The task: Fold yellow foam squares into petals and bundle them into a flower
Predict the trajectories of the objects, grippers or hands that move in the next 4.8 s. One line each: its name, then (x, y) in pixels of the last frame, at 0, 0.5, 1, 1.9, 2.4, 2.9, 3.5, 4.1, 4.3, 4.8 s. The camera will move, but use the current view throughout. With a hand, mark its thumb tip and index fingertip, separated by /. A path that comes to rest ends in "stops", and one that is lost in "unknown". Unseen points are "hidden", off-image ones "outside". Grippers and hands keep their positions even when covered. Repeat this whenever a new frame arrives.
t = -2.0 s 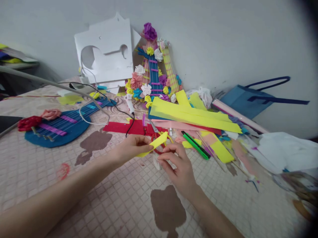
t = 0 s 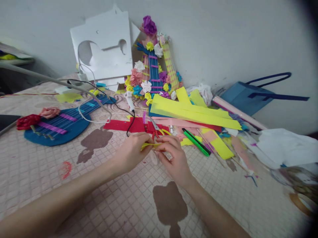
folded yellow foam petal: (151, 145) (157, 145) (159, 149) (156, 146) (154, 146) (156, 147) (151, 148) stops
small white wire spool: (155, 158) (159, 159) (161, 160) (157, 158) (153, 160) (156, 162) (158, 161) stops
left hand: (151, 146)/(153, 148) (153, 147)/(153, 149) (156, 149)/(156, 150) (155, 147)/(156, 149) (154, 148)/(156, 151) (157, 150)/(156, 153) (154, 149)/(155, 152) (158, 152)/(157, 154) stops

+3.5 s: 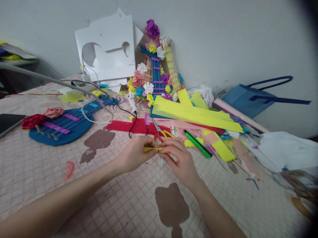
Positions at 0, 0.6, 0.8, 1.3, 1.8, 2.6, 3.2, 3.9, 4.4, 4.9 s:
folded yellow foam petal: (154, 149) (154, 150) (154, 149) (155, 150) (161, 153) (161, 156) (163, 152) (163, 143) (163, 143) (153, 151)
small white wire spool: (160, 162) (162, 163) (162, 163) (162, 162) (160, 164) (159, 169) (159, 165) (158, 152) (155, 154) (155, 159)
left hand: (157, 150)/(157, 153) (161, 153)/(159, 155) (161, 153)/(159, 155) (160, 152)/(159, 154) (162, 157)/(160, 157) (162, 160)/(158, 160) (161, 154)/(156, 156) (159, 145)/(154, 148) (158, 145)/(153, 149) (160, 149)/(154, 153)
right hand: (163, 152)/(159, 156) (163, 154)/(160, 157) (163, 153)/(160, 156) (163, 154)/(161, 156) (163, 155)/(164, 141) (164, 156)/(160, 149) (173, 146)/(170, 142) (157, 154)/(157, 147) (169, 149)/(177, 139) (162, 152)/(157, 154)

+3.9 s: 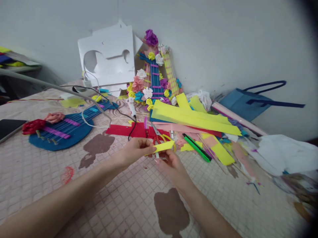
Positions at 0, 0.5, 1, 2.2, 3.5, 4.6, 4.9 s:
folded yellow foam petal: (162, 147) (162, 147) (152, 156) (159, 154) (158, 156) (157, 139) (158, 139)
small white wire spool: (157, 156) (154, 159) (155, 164) (156, 164) (156, 168) (157, 151) (158, 149)
left hand: (159, 149)/(153, 152) (158, 149)/(152, 153) (159, 153)/(153, 157) (155, 153)/(158, 156) (157, 156)/(157, 158) (155, 142)/(152, 144) (154, 142)/(154, 145)
right hand: (156, 159)/(156, 151) (168, 154)/(176, 144) (161, 156)/(156, 158) (164, 156)/(160, 155) (163, 156)/(160, 153) (156, 160)/(156, 153) (160, 157)/(160, 155)

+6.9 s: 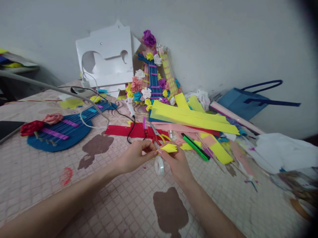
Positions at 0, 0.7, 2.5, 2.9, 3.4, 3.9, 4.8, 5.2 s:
folded yellow foam petal: (167, 149) (157, 138) (156, 149) (155, 150) (152, 159) (156, 155) (156, 141) (152, 143)
small white wire spool: (159, 166) (156, 150) (158, 155) (154, 159) (155, 168) (153, 163) (156, 154) (157, 153)
left hand: (159, 153)/(156, 156) (154, 142)/(151, 145) unknown
right hand: (159, 150)/(162, 148) (159, 153)/(161, 160) (159, 155)/(161, 157) (160, 155)/(164, 144) (163, 157)/(156, 156) (163, 156)/(159, 157) (155, 162)/(156, 160) (159, 160)/(159, 159)

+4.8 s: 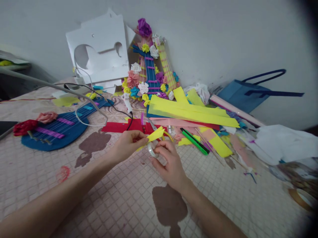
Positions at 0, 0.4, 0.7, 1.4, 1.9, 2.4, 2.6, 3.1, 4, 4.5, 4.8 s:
folded yellow foam petal: (153, 136) (149, 139) (153, 138) (150, 139) (152, 146) (151, 151) (151, 154) (154, 149) (137, 126) (135, 124) (139, 128)
small white wire spool: (153, 149) (154, 148) (154, 149) (154, 149) (150, 158) (150, 160) (150, 162) (150, 157) (136, 137) (134, 137) (139, 141)
red and yellow handled scissors: (155, 128) (155, 128) (155, 128) (155, 128) (155, 128) (155, 128) (155, 128) (155, 128) (156, 133) (172, 144) (175, 147)
left hand: (151, 140)/(148, 143) (151, 140)/(147, 144) (154, 143)/(149, 146) (152, 143)/(148, 148) (153, 149)/(149, 154) (155, 151)/(149, 155) (155, 153)/(151, 157) (154, 149)/(152, 153) (138, 128)/(134, 132) (137, 125)/(135, 131) (140, 130)/(138, 133)
right hand: (153, 158)/(153, 155) (157, 155)/(156, 155) (155, 156)/(156, 156) (158, 155)/(157, 154) (161, 149)/(166, 134) (160, 151)/(154, 149) (160, 152)/(154, 148) (159, 151)/(162, 136) (158, 140)/(163, 136) (185, 154)/(178, 143) (186, 157)/(178, 143)

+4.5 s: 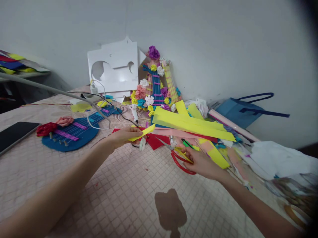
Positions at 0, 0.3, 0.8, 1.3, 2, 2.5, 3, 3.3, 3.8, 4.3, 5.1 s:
folded yellow foam petal: (144, 132) (147, 136) (150, 137) (151, 141) (150, 142) (149, 141) (148, 142) (148, 142) (147, 145) (149, 145) (144, 141)
small white wire spool: (143, 143) (147, 147) (148, 147) (146, 152) (147, 155) (146, 154) (145, 156) (146, 156) (146, 155) (152, 150) (176, 139)
red and yellow handled scissors: (175, 153) (177, 155) (177, 155) (173, 157) (173, 156) (169, 145) stops
left hand: (146, 134)/(143, 139) (149, 138)/(146, 140) (151, 138)/(147, 140) (152, 143)/(148, 144) (152, 144)/(147, 146) (150, 144)/(146, 145) (150, 145)/(147, 146) (149, 145)/(146, 146) (148, 146)/(145, 148) (149, 147)/(146, 149) (145, 142)/(143, 143)
right hand: (186, 162)/(179, 152) (187, 165)/(180, 152) (180, 164)/(181, 151) (177, 164)/(180, 154) (177, 163)/(180, 153) (169, 149)/(169, 146) (149, 151)/(151, 150) (148, 151)/(151, 152) (151, 151)/(154, 154) (155, 149)/(157, 149) (178, 142)/(179, 140)

